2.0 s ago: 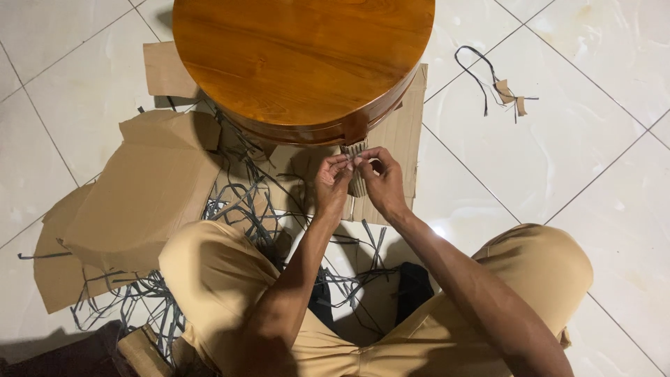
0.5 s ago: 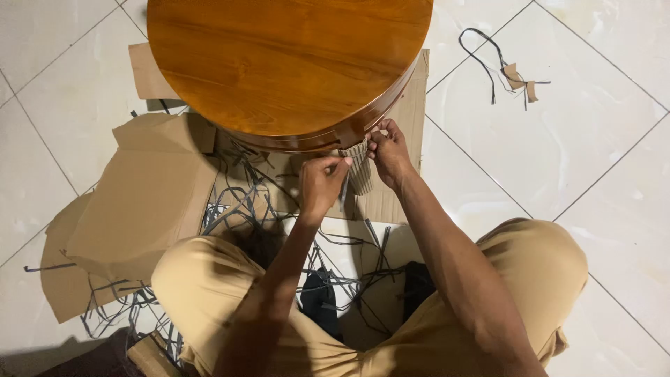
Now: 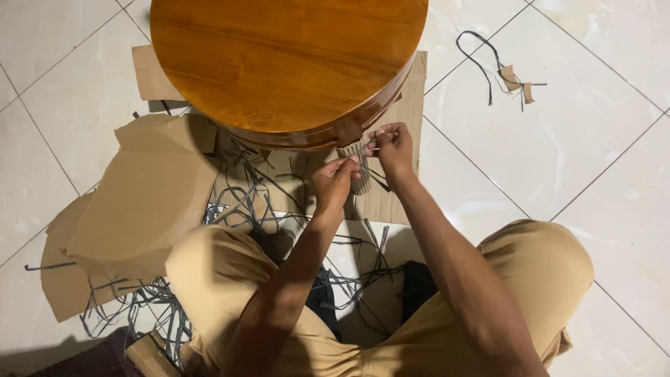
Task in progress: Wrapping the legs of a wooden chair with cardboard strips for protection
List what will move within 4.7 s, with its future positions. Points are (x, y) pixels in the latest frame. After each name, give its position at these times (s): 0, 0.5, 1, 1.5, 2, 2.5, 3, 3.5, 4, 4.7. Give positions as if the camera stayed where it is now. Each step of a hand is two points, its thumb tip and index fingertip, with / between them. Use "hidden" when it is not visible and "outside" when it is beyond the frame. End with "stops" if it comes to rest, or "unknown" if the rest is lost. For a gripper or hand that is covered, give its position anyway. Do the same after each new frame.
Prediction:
black plastic tie strip: (365, 160) (360, 157) (361, 156) (364, 154) (362, 156) (358, 158) (357, 156) (355, 156) (352, 160) (356, 156)
right hand: (382, 130)/(384, 126) (366, 146)/(365, 158) (376, 142)/(372, 150) (366, 168)/(359, 175) (369, 162)/(376, 152) (362, 158)/(365, 163) (362, 155)/(363, 156) (360, 159)/(354, 157) (355, 168)/(351, 158) (359, 157)/(353, 157)

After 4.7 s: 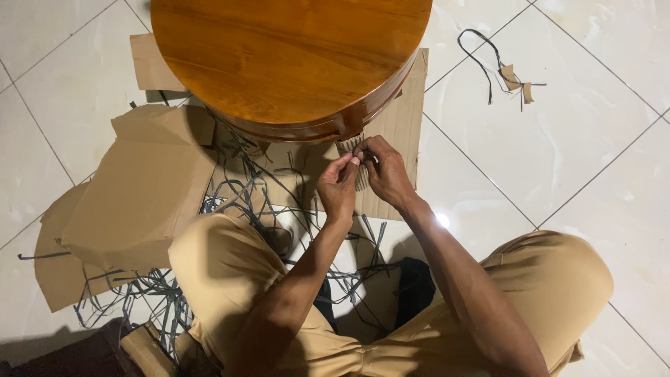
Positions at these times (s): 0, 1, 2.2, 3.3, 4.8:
left hand: (359, 161)/(353, 153) (344, 164)/(345, 162) (292, 217)/(286, 215) (303, 194)/(309, 194) (297, 213)/(300, 204)
right hand: (361, 154)/(355, 154) (386, 135)/(382, 137) (365, 210)/(365, 208) (327, 198)/(321, 197) (360, 217)/(361, 203)

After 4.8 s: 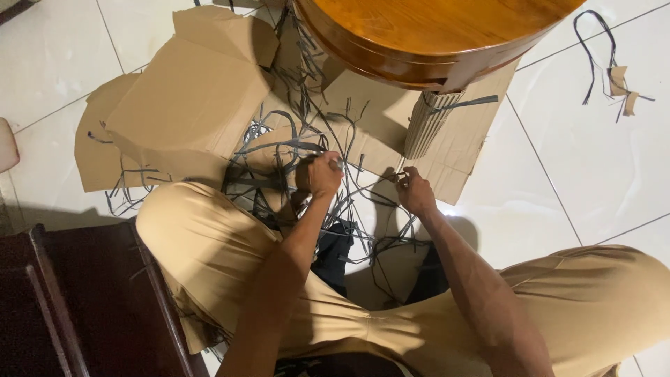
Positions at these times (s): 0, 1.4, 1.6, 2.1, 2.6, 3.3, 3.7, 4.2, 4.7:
black plastic tie strip: hidden hidden hidden (406, 138) (412, 153) (420, 112) (429, 109) (441, 106) (419, 127)
left hand: (336, 167)/(341, 159) (342, 155)/(334, 148) (370, 157)/(368, 140) (401, 196)/(405, 193) (374, 203)/(376, 208) (379, 113)/(376, 115) (398, 105)/(392, 107) (402, 117)/(400, 117) (416, 117)/(413, 119)
right hand: (400, 187)/(403, 174) (441, 173)/(463, 160) (450, 163)/(459, 156) (419, 159)/(409, 163) (458, 149)/(448, 150) (467, 100)/(458, 93) (448, 99)/(448, 95) (451, 114)/(444, 119) (421, 140)/(412, 146)

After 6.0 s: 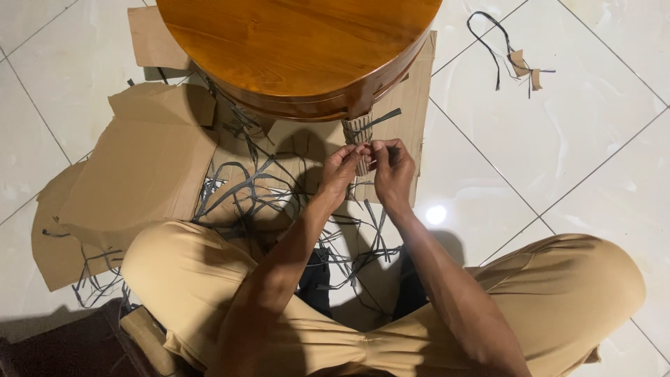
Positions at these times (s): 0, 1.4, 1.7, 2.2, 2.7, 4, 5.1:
black plastic tie strip: (370, 152) (362, 147) (361, 141) (361, 147) (363, 145) (371, 147) (366, 143)
left hand: (361, 145)/(364, 147) (350, 148)/(348, 160) (346, 147)/(339, 162) (344, 157)/(338, 169) (362, 149)/(358, 150) stops
right hand: (377, 142)/(371, 145) (388, 141)/(385, 143) (396, 121)/(395, 121) (384, 114)/(386, 117) (387, 122)/(388, 121) (375, 159)/(371, 161) (371, 145)/(369, 144)

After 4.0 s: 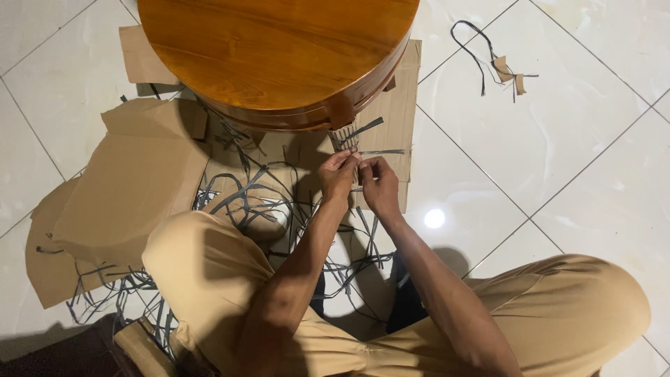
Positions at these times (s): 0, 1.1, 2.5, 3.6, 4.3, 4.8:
black plastic tie strip: (361, 154) (357, 150) (361, 154) (360, 132) stops
short black plastic strip: hidden hidden hidden (358, 182) (338, 169) (339, 191)
left hand: (360, 155)/(354, 150) (356, 157)/(352, 154) (352, 158)/(346, 157) (303, 205)/(303, 205) (313, 202)/(313, 195) (342, 200)/(337, 190)
right hand: (365, 166)/(361, 168) (360, 152)/(358, 151) (371, 148)/(366, 154) (391, 188)/(388, 191) (373, 191)/(372, 192) (343, 192)/(338, 194)

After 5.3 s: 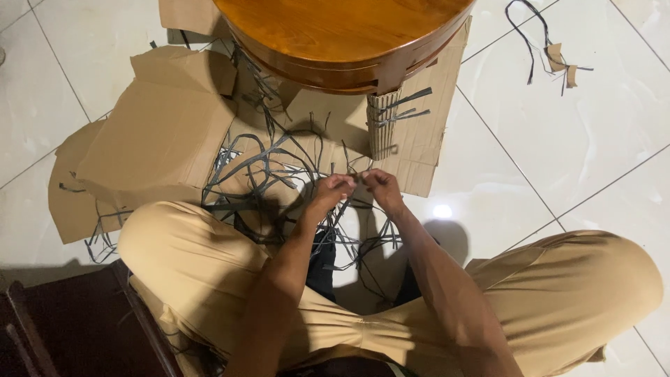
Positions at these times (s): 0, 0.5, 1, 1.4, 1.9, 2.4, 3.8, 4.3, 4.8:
short black plastic strip: (363, 168) (417, 146) (419, 136) stops
thin black plastic strip: hidden hidden hidden hidden (373, 176) (358, 159) (364, 145) (374, 152) (377, 156)
left hand: (350, 187)/(348, 179) (261, 175)/(253, 168) (280, 168)/(262, 163) (333, 181)/(328, 165) (355, 173)/(348, 162) (342, 149)/(344, 139) (340, 143)/(343, 142) (358, 161)/(363, 159) (364, 169)/(368, 168)
right hand: (362, 174)/(360, 177) (404, 167)/(400, 172) (408, 171)/(403, 176) (405, 183)/(414, 179) (395, 175)/(400, 166) (383, 163)/(383, 164) (391, 145)/(388, 142) (384, 143)/(385, 142) (384, 144)/(387, 136)

